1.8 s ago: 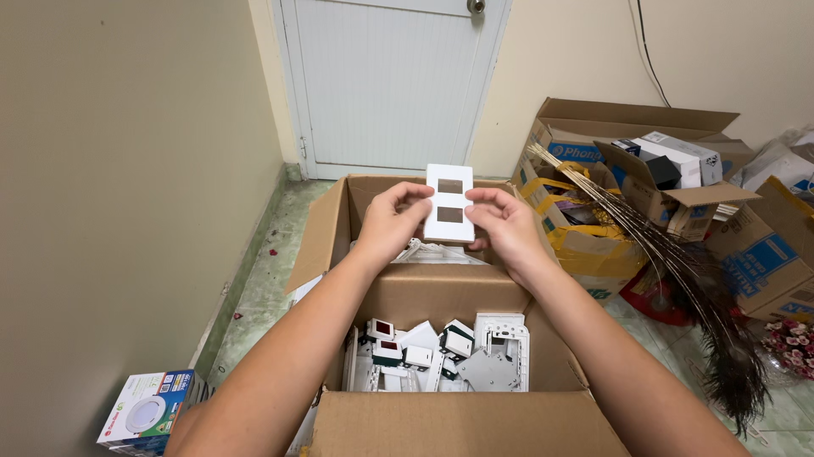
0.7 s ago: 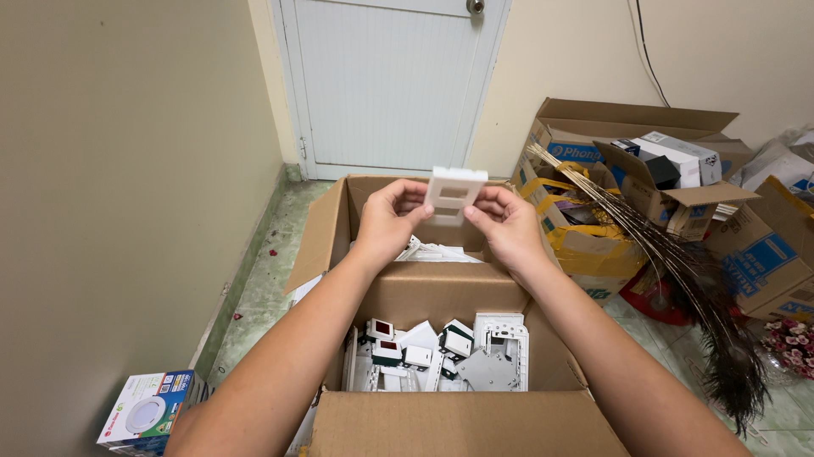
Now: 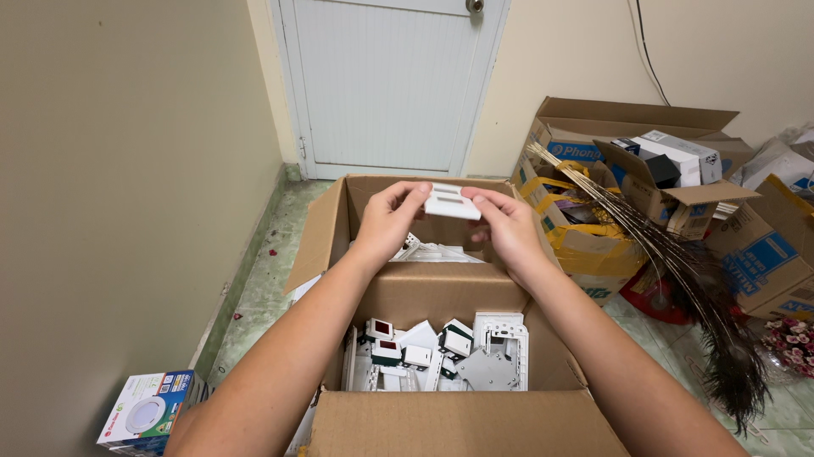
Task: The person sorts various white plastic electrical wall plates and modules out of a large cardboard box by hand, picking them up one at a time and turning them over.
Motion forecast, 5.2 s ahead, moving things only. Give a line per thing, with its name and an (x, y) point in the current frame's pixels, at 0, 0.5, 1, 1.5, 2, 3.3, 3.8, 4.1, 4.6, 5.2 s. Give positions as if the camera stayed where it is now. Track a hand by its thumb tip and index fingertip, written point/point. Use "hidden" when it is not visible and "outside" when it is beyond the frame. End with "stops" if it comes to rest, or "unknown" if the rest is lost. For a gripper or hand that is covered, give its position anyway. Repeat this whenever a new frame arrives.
left hand: (430, 186)/(435, 188) (428, 206)/(424, 183) (449, 219)/(442, 191) (449, 215)/(441, 195) (434, 208)/(433, 191) (425, 216)/(421, 201) (430, 212)/(432, 199) (434, 211)/(432, 191) (426, 193)/(427, 189) (431, 209)/(421, 186)
right hand: (477, 199)/(466, 190) (461, 211)/(463, 195) (463, 222)/(469, 200) (459, 217)/(454, 198) (455, 216)/(456, 202) (461, 216)/(469, 198) (459, 215)/(465, 199) (465, 209)/(471, 192) (467, 212)/(462, 190) (458, 216)/(464, 197)

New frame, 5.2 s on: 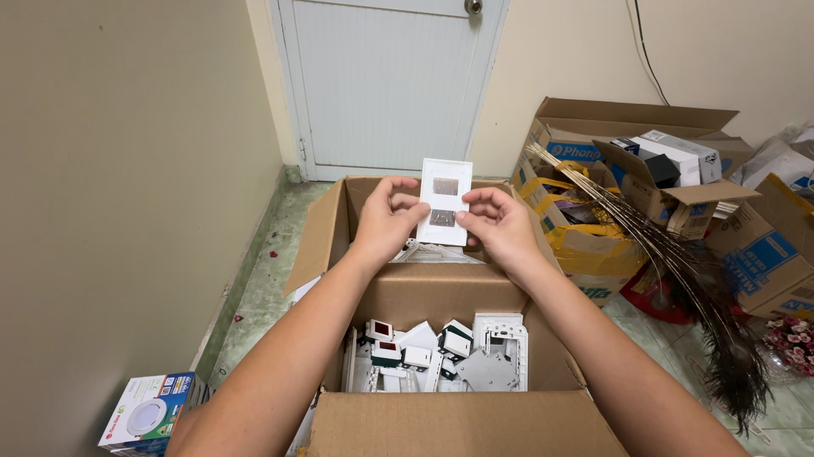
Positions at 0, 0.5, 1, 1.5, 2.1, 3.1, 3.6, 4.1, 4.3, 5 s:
white two-hole wall plate: (444, 202) (464, 215) (446, 206) (444, 217) (427, 251) hidden hidden hidden hidden hidden
grey circuit breaker: (486, 372) (486, 372) (486, 372) (486, 372) (486, 372) (474, 370) (487, 366) (461, 218) (449, 216) (440, 215)
left hand: (429, 210)/(420, 187) (462, 242)/(458, 208) (435, 215)/(429, 190) (439, 224)/(441, 206) (421, 204)/(410, 198) (420, 212)/(416, 204) (422, 214)/(421, 210) (463, 238)/(443, 205) (463, 248)/(440, 200) (450, 238)/(440, 192)
right hand: (457, 217)/(462, 198) (455, 230)/(454, 211) (456, 219)/(469, 198) (440, 231)/(456, 210) (440, 236)/(436, 243) (483, 396)/(486, 349) (490, 372)/(497, 351) (457, 212)/(468, 206) (440, 209)/(454, 206) (451, 206)/(454, 192)

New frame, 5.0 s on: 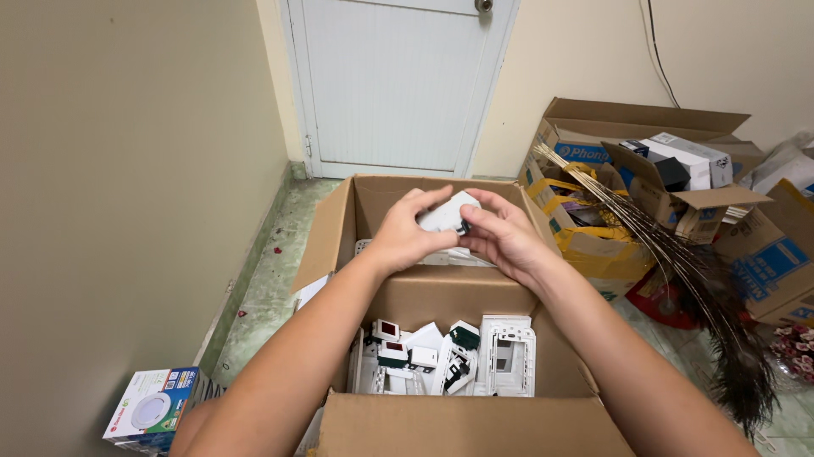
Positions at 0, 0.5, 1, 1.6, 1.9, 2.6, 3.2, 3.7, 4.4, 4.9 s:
grey circuit breaker: (449, 216) (436, 203) (453, 208) (452, 204) (456, 210) (455, 214) stops
left hand: (459, 240)/(448, 193) (436, 204)/(429, 171) (457, 207)/(446, 180) (461, 224)/(446, 189) (458, 241)/(447, 185) (463, 215)/(454, 207) (462, 228)/(453, 192) (459, 199)/(450, 196) (465, 223)/(452, 197) (463, 211)/(445, 185)
right hand: (461, 208)/(463, 193) (454, 222)/(454, 221) (445, 236)/(443, 210) (449, 245)/(453, 187) (449, 221)/(444, 203) (441, 263)/(458, 183) (439, 252)/(444, 207) (443, 264)/(457, 200) (442, 236)/(441, 215) (442, 257)/(459, 192)

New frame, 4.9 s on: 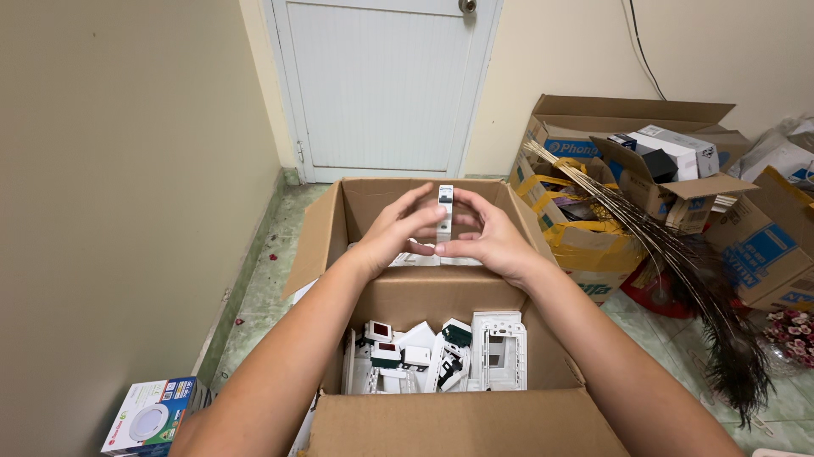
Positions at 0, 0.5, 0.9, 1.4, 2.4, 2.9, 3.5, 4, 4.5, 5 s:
left hand: (450, 210)/(433, 185) (447, 219)/(437, 186) (452, 226)/(443, 196) (441, 216)/(441, 200) (458, 228)/(446, 199) (459, 233)/(445, 211) (434, 218)/(435, 203) (440, 213)/(434, 190) (464, 240)/(462, 201) (461, 226)/(454, 210)
right hand: (432, 256)/(448, 192) (432, 260)/(448, 177) (446, 255)/(448, 186) (442, 251)/(459, 180) (431, 258)/(445, 184) (447, 261)/(445, 193) (437, 260)/(450, 183) (434, 254)/(453, 185) (451, 253)/(455, 189) (451, 256)/(449, 191)

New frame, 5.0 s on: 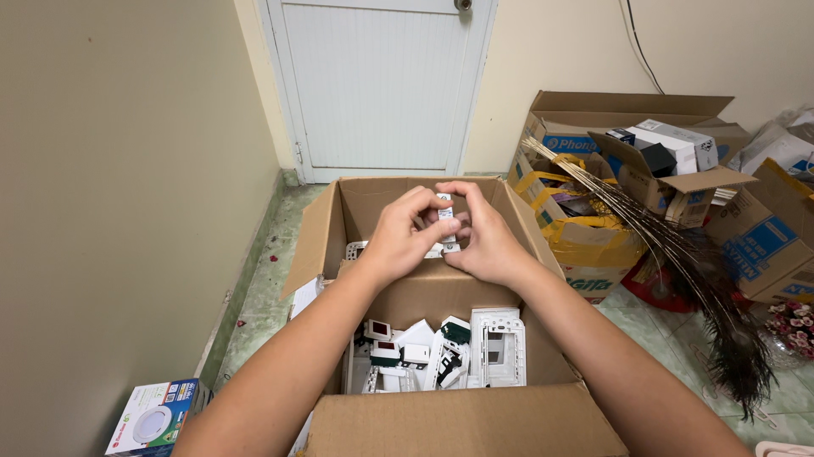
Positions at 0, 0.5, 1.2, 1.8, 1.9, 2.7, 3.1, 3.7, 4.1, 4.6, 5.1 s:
grey circuit breaker: (446, 221) (451, 214) (448, 219) (443, 227) (446, 219) (447, 222) (431, 243) (424, 247) stops
white rounded mounting frame: (502, 350) (502, 350) (502, 350) (502, 350) (502, 350) (502, 350) (502, 350) (502, 350) (502, 350) (487, 369) (433, 186)
left hand: (456, 223)/(450, 207) (455, 235)/(453, 206) (461, 231)/(453, 200) (446, 210)/(444, 211) (455, 222)/(452, 202) (440, 217)/(438, 204) (429, 214)/(427, 199) (423, 213)/(423, 201) (423, 217)/(424, 207) (422, 219)/(425, 213) (404, 201)/(424, 194)
right hand: (447, 253)/(444, 189) (450, 248)/(455, 190) (448, 249)/(449, 189) (448, 257)/(444, 195) (448, 252)/(451, 190) (439, 258)/(453, 197) (433, 266)/(430, 234) (464, 241)/(464, 243) (495, 352)/(478, 368) (491, 348)/(494, 350) (452, 195)/(456, 181)

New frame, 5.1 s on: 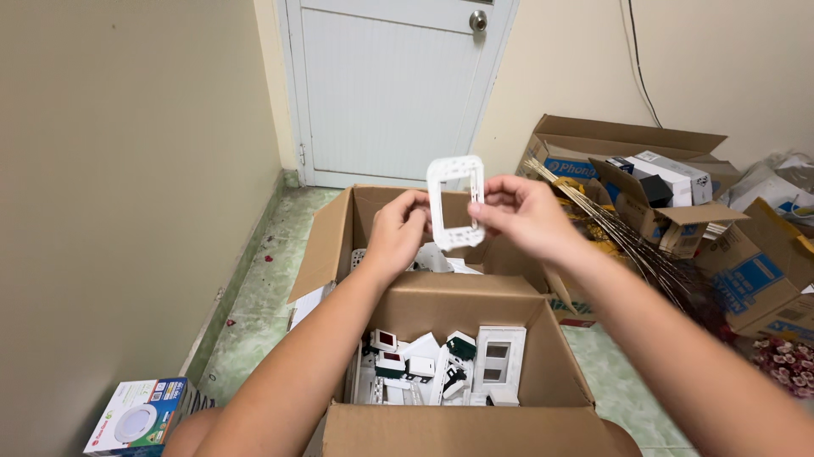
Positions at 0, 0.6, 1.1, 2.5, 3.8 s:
left hand: (419, 212)/(439, 208) (436, 223)/(439, 206) (432, 218)/(438, 207) (426, 195)/(440, 207) (459, 226)/(446, 201)
right hand: (469, 211)/(473, 197) (467, 216)/(468, 206) (467, 217)/(470, 204) (469, 213)/(469, 203) (460, 232)/(473, 206)

